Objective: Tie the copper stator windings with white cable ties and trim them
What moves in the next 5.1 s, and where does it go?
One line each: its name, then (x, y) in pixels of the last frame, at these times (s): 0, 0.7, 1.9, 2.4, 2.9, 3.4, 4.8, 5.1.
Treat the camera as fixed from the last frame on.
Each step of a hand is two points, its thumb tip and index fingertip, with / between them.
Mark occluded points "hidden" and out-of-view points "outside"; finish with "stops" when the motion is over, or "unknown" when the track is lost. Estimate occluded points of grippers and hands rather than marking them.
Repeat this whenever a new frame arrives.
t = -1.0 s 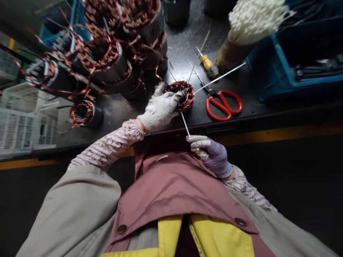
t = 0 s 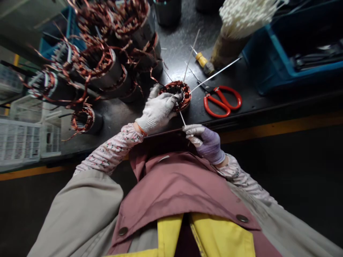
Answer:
copper-wound stator: (177, 96) (172, 94) (171, 92) (171, 97) (167, 91) (166, 101) (165, 98) (158, 105)
red-handled scissors: (219, 98) (219, 98) (219, 98) (219, 98) (211, 94) (205, 123) (203, 103) (204, 104)
white cable tie: (182, 117) (180, 113) (184, 122) (182, 124) (184, 90) (183, 105) hidden hidden
white cable tie: (215, 75) (213, 73) (193, 83) (215, 87) (209, 73) (205, 79) hidden hidden
left hand: (176, 112)/(181, 96) (177, 108)/(182, 109) (176, 108)/(178, 106) (174, 109)/(174, 107) (167, 113)/(170, 99) (168, 119)/(170, 108) (177, 115)/(185, 98) (165, 125)/(164, 100)
right hand: (187, 133)/(186, 133) (178, 115)/(179, 118) (213, 81)/(202, 96) (170, 112)/(170, 117) (215, 103)/(218, 92) (202, 124)/(197, 111) (197, 100)/(195, 89) unknown

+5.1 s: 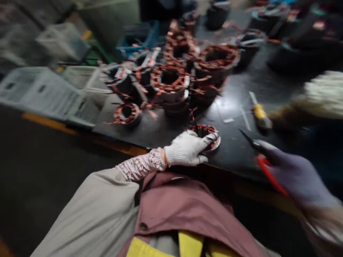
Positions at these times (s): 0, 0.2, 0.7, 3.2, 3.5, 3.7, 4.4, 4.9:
copper-wound stator: (206, 138) (149, 134) (128, 98) (131, 99) stops
copper-wound stator: (170, 82) (170, 82) (170, 82) (214, 135) stops
red-handled scissors: (247, 153) (247, 154) (247, 157) (271, 149) stops
white cable tie: hidden hidden hidden (252, 153) (230, 166) (219, 172) (214, 156) (215, 154)
left hand: (200, 156)/(210, 133) (160, 147)/(154, 121) (135, 110)/(129, 94) (208, 150)/(211, 141) (209, 151)/(213, 143) (207, 150)/(220, 135) (211, 145)/(214, 139) (215, 147)/(216, 147)

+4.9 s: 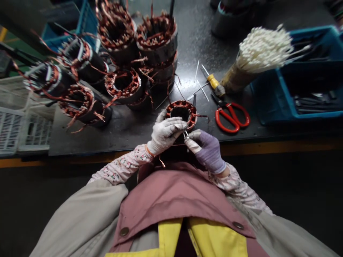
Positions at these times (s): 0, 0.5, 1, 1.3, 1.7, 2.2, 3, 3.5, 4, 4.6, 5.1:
copper-wound stator: (181, 116) (181, 116) (181, 116) (181, 116) (181, 115) (187, 115) (181, 114) (181, 114) (186, 117) (187, 114) (188, 113)
white cable tie: (186, 135) (184, 132) (186, 133) (186, 133) (185, 127) (197, 135) (214, 130) (215, 129) (229, 113) (228, 105) (230, 105)
white cable tie: hidden hidden hidden hidden hidden hidden hidden hidden (197, 134) (201, 144) (197, 143)
left hand: (184, 128)/(185, 128) (184, 129)/(186, 129) (184, 129)/(185, 129) (184, 128)/(185, 128) (183, 129)/(185, 127) (183, 132)/(190, 117) (171, 126)/(176, 122) (171, 126)/(181, 127) (182, 130)/(187, 126) (185, 129)/(188, 123) (185, 129)/(189, 120)
right hand: (186, 135)/(186, 138) (185, 135)/(185, 138) (186, 134)/(185, 137) (186, 138)/(185, 140) (185, 132)/(186, 132) (206, 118)/(210, 133) (251, 62)/(260, 60) (267, 41)/(270, 42) (210, 156)/(207, 152) (219, 150)/(221, 148) (203, 169)/(203, 168)

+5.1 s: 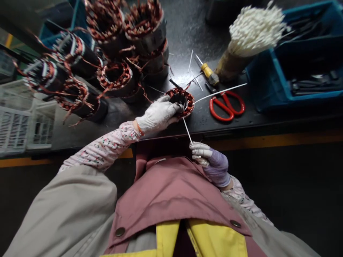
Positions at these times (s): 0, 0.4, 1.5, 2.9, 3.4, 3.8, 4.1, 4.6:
white cable tie: (220, 91) (219, 92) (219, 90) (227, 95) (215, 88) (205, 69) (204, 63) (205, 62)
white cable tie: (188, 131) (182, 122) (184, 122) (186, 89) (213, 122) (219, 101) (222, 91) (222, 92)
left hand: (177, 119)/(181, 111) (178, 115)/(179, 99) (180, 116)/(184, 117) (177, 117)/(181, 116) (166, 118)/(173, 114) (173, 117)/(176, 114) (174, 117)/(178, 109) (177, 117)/(181, 107)
right hand: (194, 157)/(193, 155) (182, 127)/(182, 122) (179, 123)/(181, 127) (185, 80)/(179, 100) (259, 22)/(252, 31) unknown

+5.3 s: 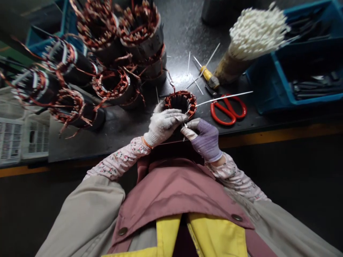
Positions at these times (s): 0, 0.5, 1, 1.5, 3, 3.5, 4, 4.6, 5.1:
copper-wound stator: (181, 106) (179, 107) (182, 112) (176, 119) (174, 111) (159, 123) (43, 101) (42, 94) (42, 94)
copper-wound stator: (113, 86) (113, 86) (113, 86) (113, 86) (113, 86) (113, 86) (113, 86) (112, 86) (92, 77)
red-handled scissors: (225, 106) (225, 106) (225, 106) (224, 133) (211, 120) (228, 122) (217, 127) (218, 106) (225, 107)
white cable tie: (205, 66) (204, 68) (194, 80) hidden hidden hidden hidden hidden hidden
white cable tie: (225, 97) (222, 97) (213, 77) (197, 78) hidden hidden hidden hidden hidden
white cable tie: (185, 129) (185, 135) (226, 109) (220, 105) hidden hidden hidden hidden hidden
left hand: (182, 120)/(184, 121) (182, 118)/(185, 115) (177, 129)/(181, 114) (177, 131)/(178, 124) (190, 125)/(195, 110) (165, 137)/(165, 113) (66, 106)/(51, 83) (132, 100)/(122, 78) (111, 94)/(87, 60)
right hand: (182, 128)/(184, 131) (187, 144)/(193, 148) (228, 121)/(222, 119) (222, 135)/(223, 120) (205, 118)/(202, 106) (216, 120)/(216, 107) (209, 123)/(210, 106) (218, 108)/(222, 101) (242, 91)/(246, 82)

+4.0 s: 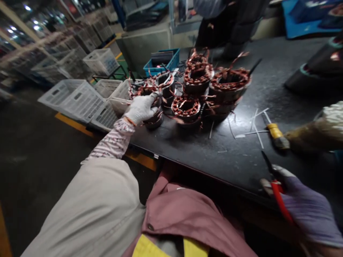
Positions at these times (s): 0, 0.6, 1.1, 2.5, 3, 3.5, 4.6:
copper-wound stator: (186, 109) (189, 106) (195, 102) (232, 152) (227, 157) (233, 148) (237, 148)
red-handled scissors: (277, 188) (286, 169) (295, 173) stops
white cable tie: hidden hidden hidden hidden (238, 185) (239, 181) (237, 163)
left hand: (155, 107)/(157, 92) (196, 121)/(198, 104) (197, 115)/(197, 92) (211, 158)/(221, 146) unknown
right hand: (266, 180)/(273, 163) (284, 170)/(290, 165) (331, 169)/(340, 162) unknown

